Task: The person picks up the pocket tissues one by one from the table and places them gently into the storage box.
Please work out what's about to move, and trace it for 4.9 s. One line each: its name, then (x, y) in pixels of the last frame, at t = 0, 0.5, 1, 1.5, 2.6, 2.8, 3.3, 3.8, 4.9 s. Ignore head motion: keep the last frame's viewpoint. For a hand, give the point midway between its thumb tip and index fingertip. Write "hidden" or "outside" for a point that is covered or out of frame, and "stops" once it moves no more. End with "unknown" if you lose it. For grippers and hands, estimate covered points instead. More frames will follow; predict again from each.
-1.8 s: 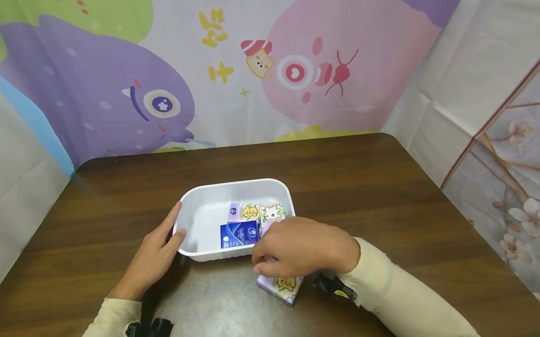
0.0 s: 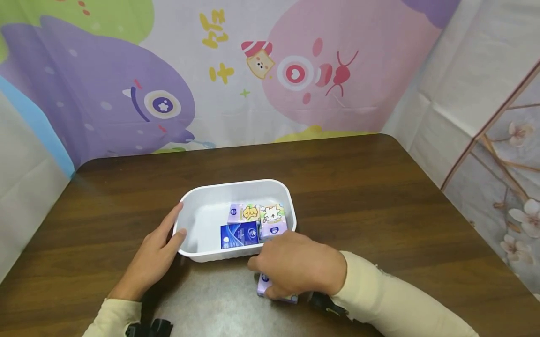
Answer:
purple pocket tissue pack with yellow cartoon animal: (278, 287) (277, 290) (277, 291) (276, 292) (270, 289) (265, 289) (257, 289) (250, 288) (243, 281)
right hand: (262, 280) (260, 286) (260, 287) (260, 287) (253, 284) (251, 282) (246, 281) (243, 282) (232, 269)

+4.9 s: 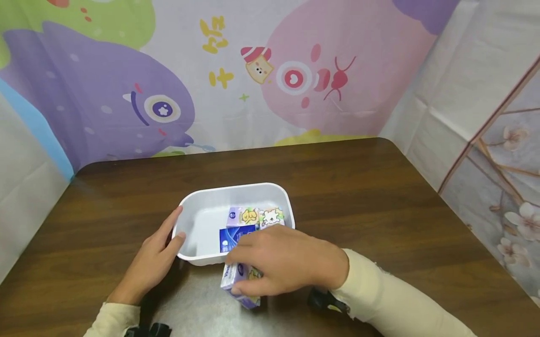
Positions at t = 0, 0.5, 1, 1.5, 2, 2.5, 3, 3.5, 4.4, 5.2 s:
purple pocket tissue pack with yellow cartoon animal: (242, 284) (238, 274) (237, 258) (237, 254) (238, 233) (246, 212) (249, 206) (251, 201) (245, 204) (240, 210)
right hand: (231, 272) (230, 262) (230, 247) (232, 244) (240, 223) (245, 208) (247, 202) (247, 199) (245, 206) (232, 209)

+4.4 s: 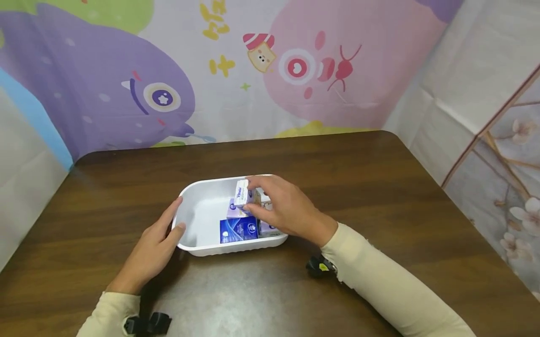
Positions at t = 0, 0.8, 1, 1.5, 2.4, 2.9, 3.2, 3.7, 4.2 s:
purple pocket tissue pack with yellow cartoon animal: (246, 197) (241, 202) (242, 207) stops
right hand: (246, 198) (233, 201) (232, 205) (235, 205) (244, 198) (252, 190) (255, 189) (264, 183) unknown

